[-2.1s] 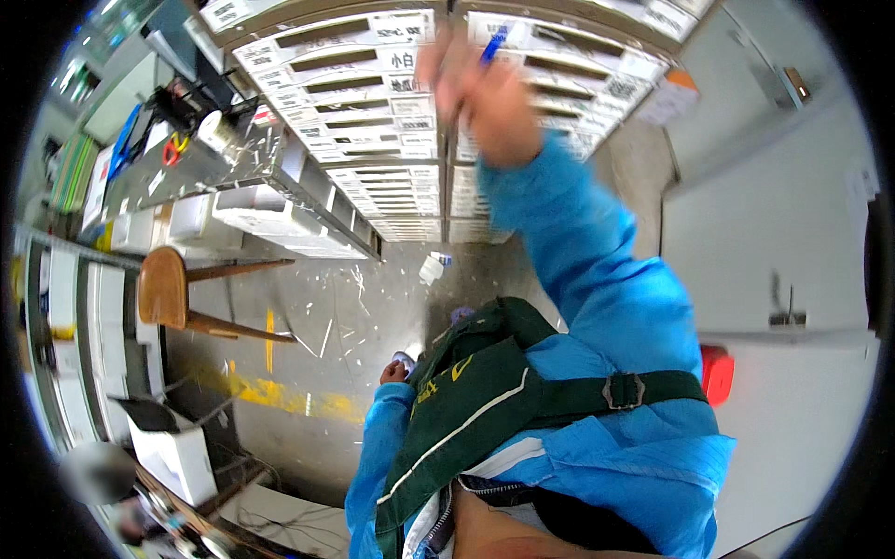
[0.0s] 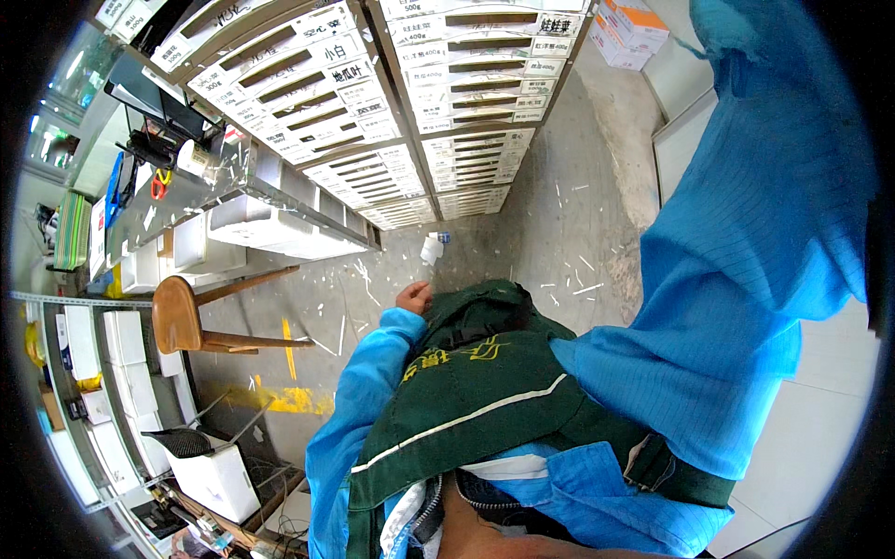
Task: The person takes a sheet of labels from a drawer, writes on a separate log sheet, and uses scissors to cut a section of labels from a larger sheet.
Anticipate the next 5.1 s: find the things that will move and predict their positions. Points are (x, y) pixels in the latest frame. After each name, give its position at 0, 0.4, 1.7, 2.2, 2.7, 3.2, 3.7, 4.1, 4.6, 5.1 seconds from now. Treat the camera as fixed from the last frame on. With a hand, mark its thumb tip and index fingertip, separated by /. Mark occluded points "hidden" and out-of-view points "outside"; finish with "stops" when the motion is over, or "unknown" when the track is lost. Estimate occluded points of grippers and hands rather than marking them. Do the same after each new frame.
pen with blue cap: hidden hidden hidden (530, 49) (482, 73) (490, 79) (506, 105) (503, 127) (487, 134) (492, 122)
left hand: (428, 285)/(428, 282) (435, 274)/(435, 272) (439, 262)/(440, 257) (426, 281)/(426, 275) (413, 299)/(414, 292) (406, 308)/(407, 304) (408, 316)/(408, 310) stops

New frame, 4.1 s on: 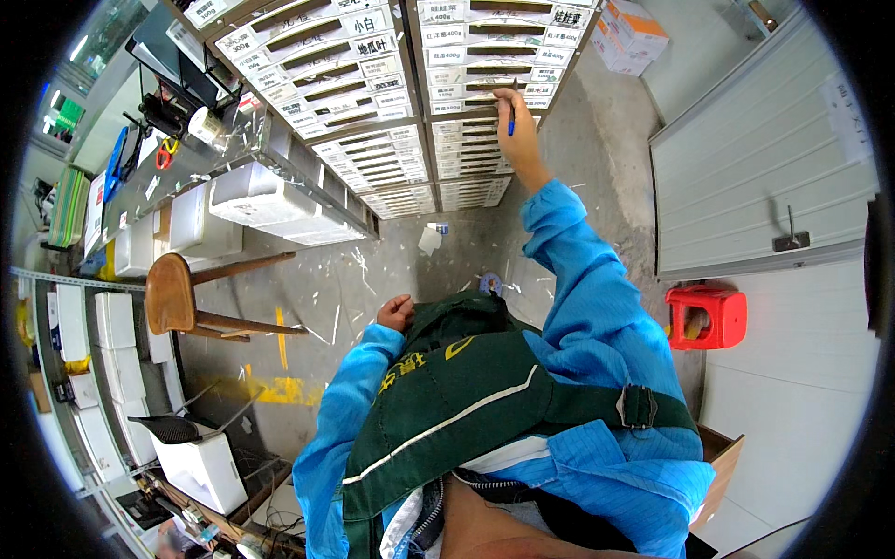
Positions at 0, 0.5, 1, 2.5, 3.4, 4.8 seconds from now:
pen with blue cap: (513, 109) (495, 119) (499, 110) (493, 131) (507, 180) (481, 117)
shallow white drawer: (478, 126) (478, 126) (482, 126) (498, 129) (501, 138) (496, 145)
shallow white drawer: (485, 105) (485, 105) (487, 104) (498, 77) stops
left hand: (409, 299)/(410, 295) (406, 304)/(406, 300) (412, 303)/(412, 298) (437, 158)/(425, 139) (435, 98)/(428, 87) (427, 179)/(414, 161)
right hand: (501, 103)/(499, 95) (490, 104)/(483, 101) (497, 92)/(485, 93) (491, 146)/(496, 127) (506, 192)/(503, 173) (496, 140)/(478, 130)

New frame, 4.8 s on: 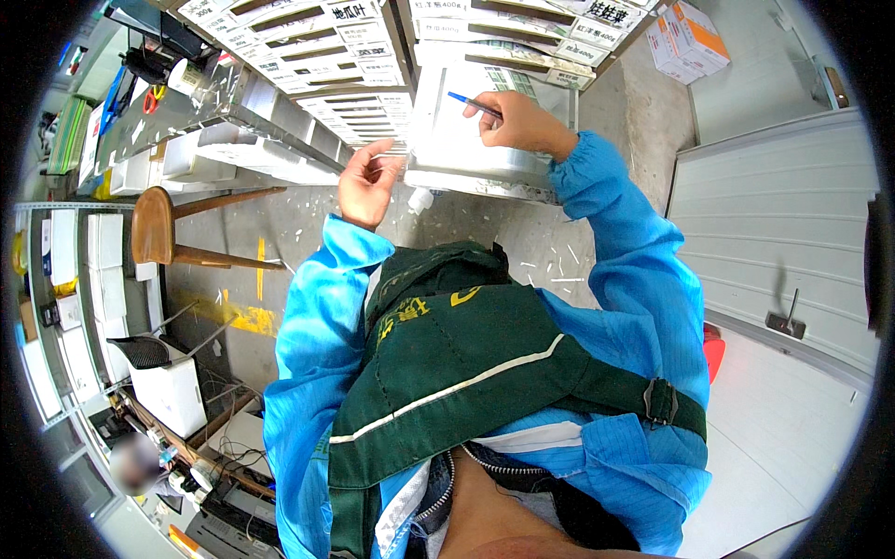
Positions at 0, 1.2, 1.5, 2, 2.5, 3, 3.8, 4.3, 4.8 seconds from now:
pen with blue cap: (475, 106) (496, 124) (459, 136) (474, 128) (499, 123) (527, 124) (506, 103) (519, 91) (517, 104)
sheets of green labels: (478, 129) (476, 129) (479, 119) (474, 116) (473, 124) (490, 123) (485, 127) (486, 129) (429, 195)
left hand: (400, 166)/(390, 142) (451, 105)/(451, 95) (454, 99)/(454, 86) (442, 116)/(436, 90) (426, 142)/(408, 117) (439, 138)/(428, 127) (437, 151)/(431, 117) (417, 156)/(419, 122) (301, 220)/(305, 189)
right hand: (487, 137)/(470, 120) (491, 154)/(489, 141) (477, 154)/(471, 134) (485, 143)/(479, 132) (494, 143)/(490, 130) (521, 152)/(536, 122) (521, 116)/(524, 101) (538, 103)/(535, 94) (520, 125)/(527, 110)

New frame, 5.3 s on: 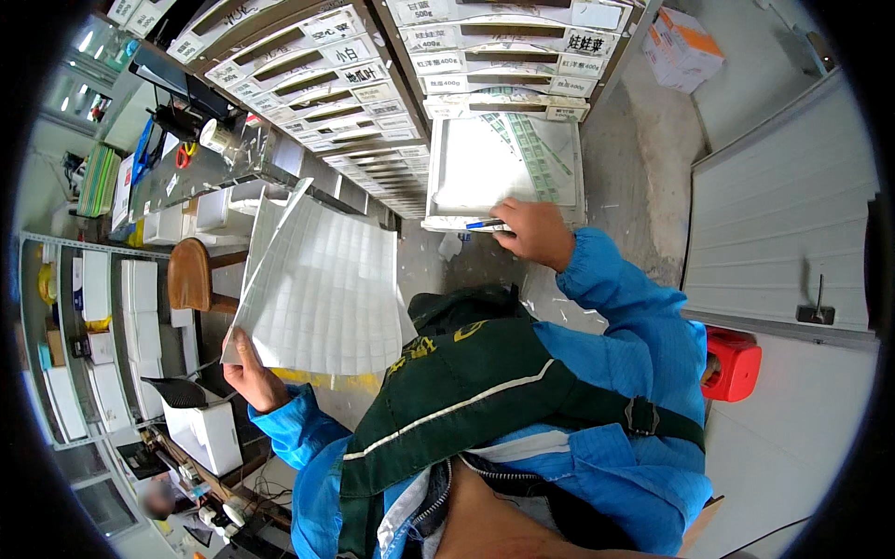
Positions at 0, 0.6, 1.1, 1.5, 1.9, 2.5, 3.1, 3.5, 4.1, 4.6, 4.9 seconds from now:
pen with blue cap: (485, 224) (495, 138) (312, 226) (231, 275) (186, 281) (168, 159) (187, 120) (155, 151) (172, 161) stops
shallow white drawer: (503, 173) (506, 140) stops
sheets of green labels: (322, 286) (287, 329) (242, 350) (186, 400) (161, 386) (129, 238) (159, 191) (150, 198) (157, 189) stops
left hand: (238, 333)/(242, 325) (231, 335)/(240, 332) (216, 361)/(213, 350) (188, 417)/(182, 409) (162, 412)/(167, 405) (141, 294)/(146, 276) (155, 232)/(157, 227) (151, 218)/(155, 216) (161, 205)/(160, 212) stops
right hand: (499, 234)/(499, 217) (506, 148)/(509, 140) (309, 263)/(305, 224) (233, 294)/(221, 291) (195, 306)/(191, 306) (158, 175)/(166, 175) (181, 136)/(192, 133) (146, 143)/(155, 159) (170, 179)/(174, 176) stops

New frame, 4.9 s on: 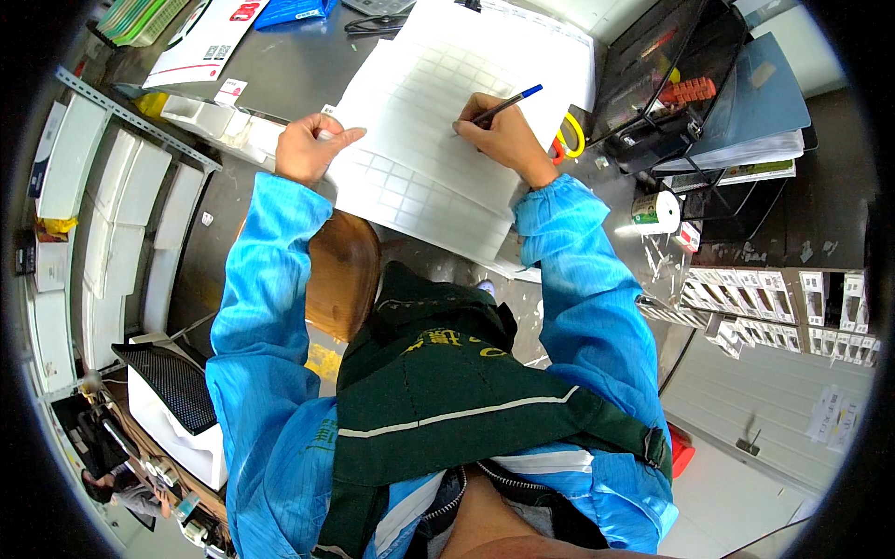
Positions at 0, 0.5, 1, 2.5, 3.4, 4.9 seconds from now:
pen with blue cap: (501, 108) (503, 106) (506, 102) (513, 142) (527, 135) (557, 209)
left hand: (355, 135)/(335, 140) (353, 139)/(334, 131) (394, 162)/(398, 134) (390, 108)/(385, 102) (392, 111)/(389, 106) (367, 180)/(371, 165)
right hand: (461, 129)/(466, 125) (464, 126)/(468, 124) (466, 120)/(471, 117) (472, 160)/(474, 156) (480, 149)/(484, 148) (511, 190)/(552, 149)

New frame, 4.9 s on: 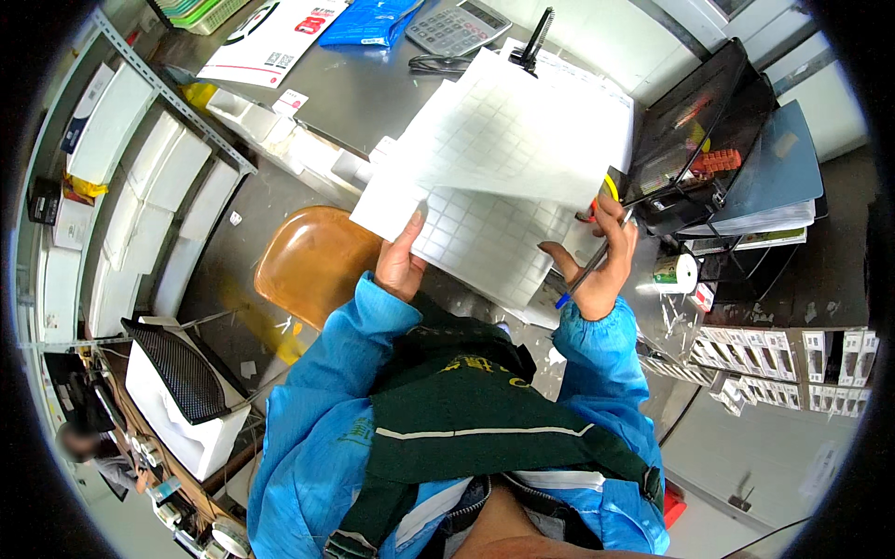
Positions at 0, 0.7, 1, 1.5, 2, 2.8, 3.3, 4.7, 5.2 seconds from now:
pen with blue cap: (590, 266) (548, 293) (507, 333) (465, 337) (518, 242) (568, 141) (617, 238) (550, 363) (549, 362)
sheets of green labels: (489, 175) (480, 176) (473, 189) (450, 188) (408, 118) (469, 163) (468, 172) (516, 230) (514, 230)
red and yellow scissors: (601, 196) (601, 196) (601, 196) (601, 196) (575, 184) (569, 161) (607, 254) (551, 379) (548, 378)
left hand: (417, 214)/(420, 200) (424, 215)/(428, 205) (423, 214)/(426, 197) (366, 207)/(377, 189) (286, 184)/(314, 151) (357, 180)/(372, 159) (343, 228)/(360, 212) (552, 305)/(550, 298) (551, 312)/(548, 306)
right hand: (551, 243)/(593, 211) (537, 260)/(536, 241) (493, 303)/(479, 284) (443, 305)/(432, 290) (580, 199)/(595, 187) (570, 176)/(588, 173) (582, 262)/(593, 253) (534, 371)/(536, 373) (530, 370)/(529, 372)

